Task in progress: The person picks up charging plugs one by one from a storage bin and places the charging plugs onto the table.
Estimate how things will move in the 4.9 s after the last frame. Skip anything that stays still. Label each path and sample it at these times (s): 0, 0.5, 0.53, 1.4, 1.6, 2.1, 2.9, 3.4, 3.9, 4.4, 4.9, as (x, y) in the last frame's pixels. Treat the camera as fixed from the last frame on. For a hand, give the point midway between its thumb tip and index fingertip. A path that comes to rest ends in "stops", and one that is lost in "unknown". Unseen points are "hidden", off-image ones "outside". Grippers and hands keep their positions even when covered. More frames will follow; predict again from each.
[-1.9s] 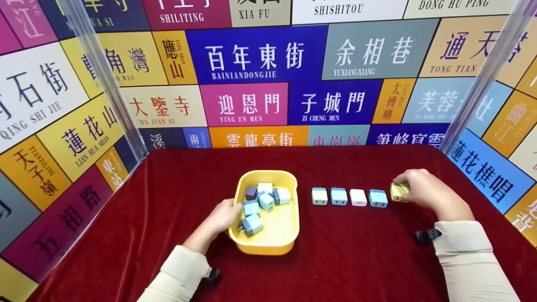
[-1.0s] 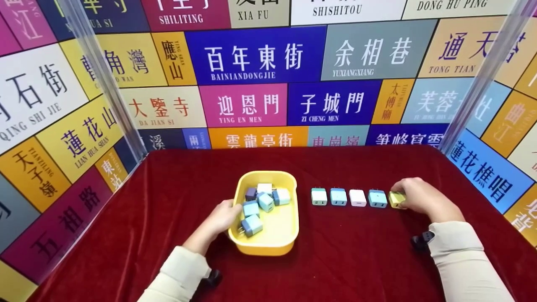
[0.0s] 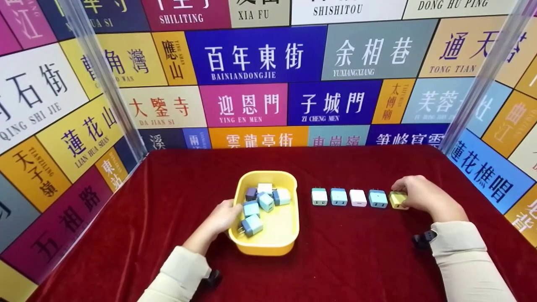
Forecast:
right hand: (401, 194) (396, 187) (396, 187) (371, 183) (367, 184) (359, 187) (328, 207) (315, 205) (289, 207) (265, 220) (257, 224)

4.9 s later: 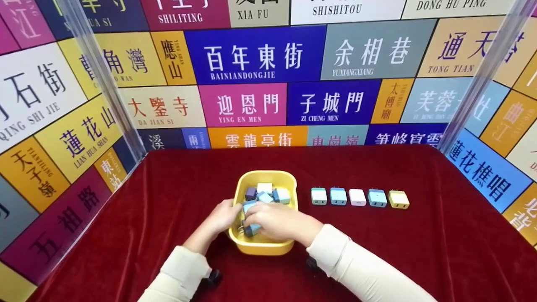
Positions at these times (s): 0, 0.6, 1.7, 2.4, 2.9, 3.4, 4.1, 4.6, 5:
light blue charging plug: (252, 228) (256, 231) (267, 229) (267, 225) (275, 215) (292, 207) (314, 206) (320, 210) (322, 213)
right hand: (257, 224) (262, 226) (273, 224) (273, 221) (277, 212) (294, 205) (316, 203) (324, 206) (325, 207)

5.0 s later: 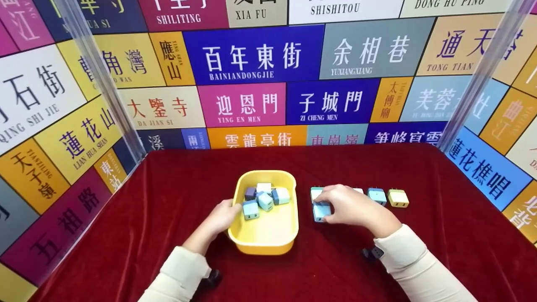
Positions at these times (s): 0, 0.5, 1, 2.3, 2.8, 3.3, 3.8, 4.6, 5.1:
right hand: (324, 207) (326, 209) (325, 208) (325, 209) (328, 200) (325, 197) (319, 199) (300, 193) (281, 197)

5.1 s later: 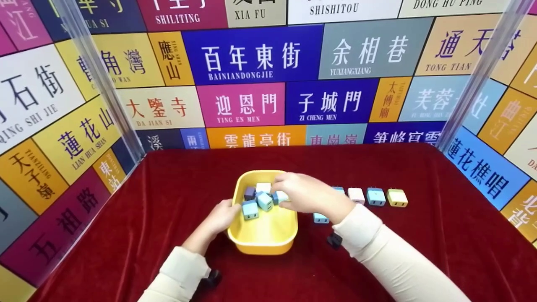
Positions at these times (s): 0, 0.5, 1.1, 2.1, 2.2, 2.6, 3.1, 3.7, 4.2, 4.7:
light blue charging plug: (264, 200) (264, 200) (263, 204) (266, 212) (267, 211) (266, 214) (264, 215) (266, 221) (270, 213) (281, 208)
right hand: (280, 197) (269, 201) (266, 199) (271, 207) (272, 207) (276, 211) (270, 212) (273, 218) (272, 211) (281, 205)

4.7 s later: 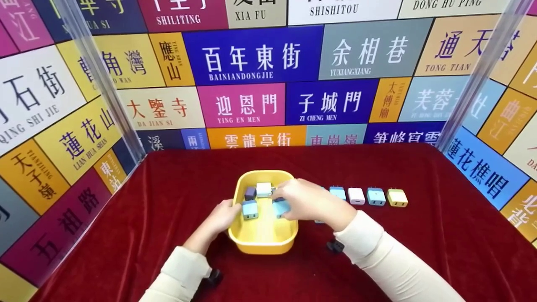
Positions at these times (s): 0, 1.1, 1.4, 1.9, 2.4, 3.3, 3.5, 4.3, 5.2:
light blue charging plug: (281, 208) (319, 209) (328, 212) (338, 212) (347, 208) (342, 213) stops
right hand: (282, 205) (321, 207) (328, 208) (340, 208) (349, 202) (344, 207) stops

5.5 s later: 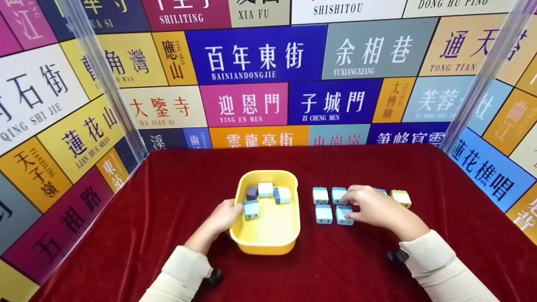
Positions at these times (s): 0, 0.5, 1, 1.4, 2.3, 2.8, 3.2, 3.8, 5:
light blue charging plug: (252, 210) (252, 210) (252, 210) (252, 210) (252, 210) (252, 210) (250, 211) (249, 214) (261, 223)
right hand: (348, 207) (352, 197) (340, 202) (323, 199) (278, 201) (264, 208) (256, 209) (256, 208) (269, 217)

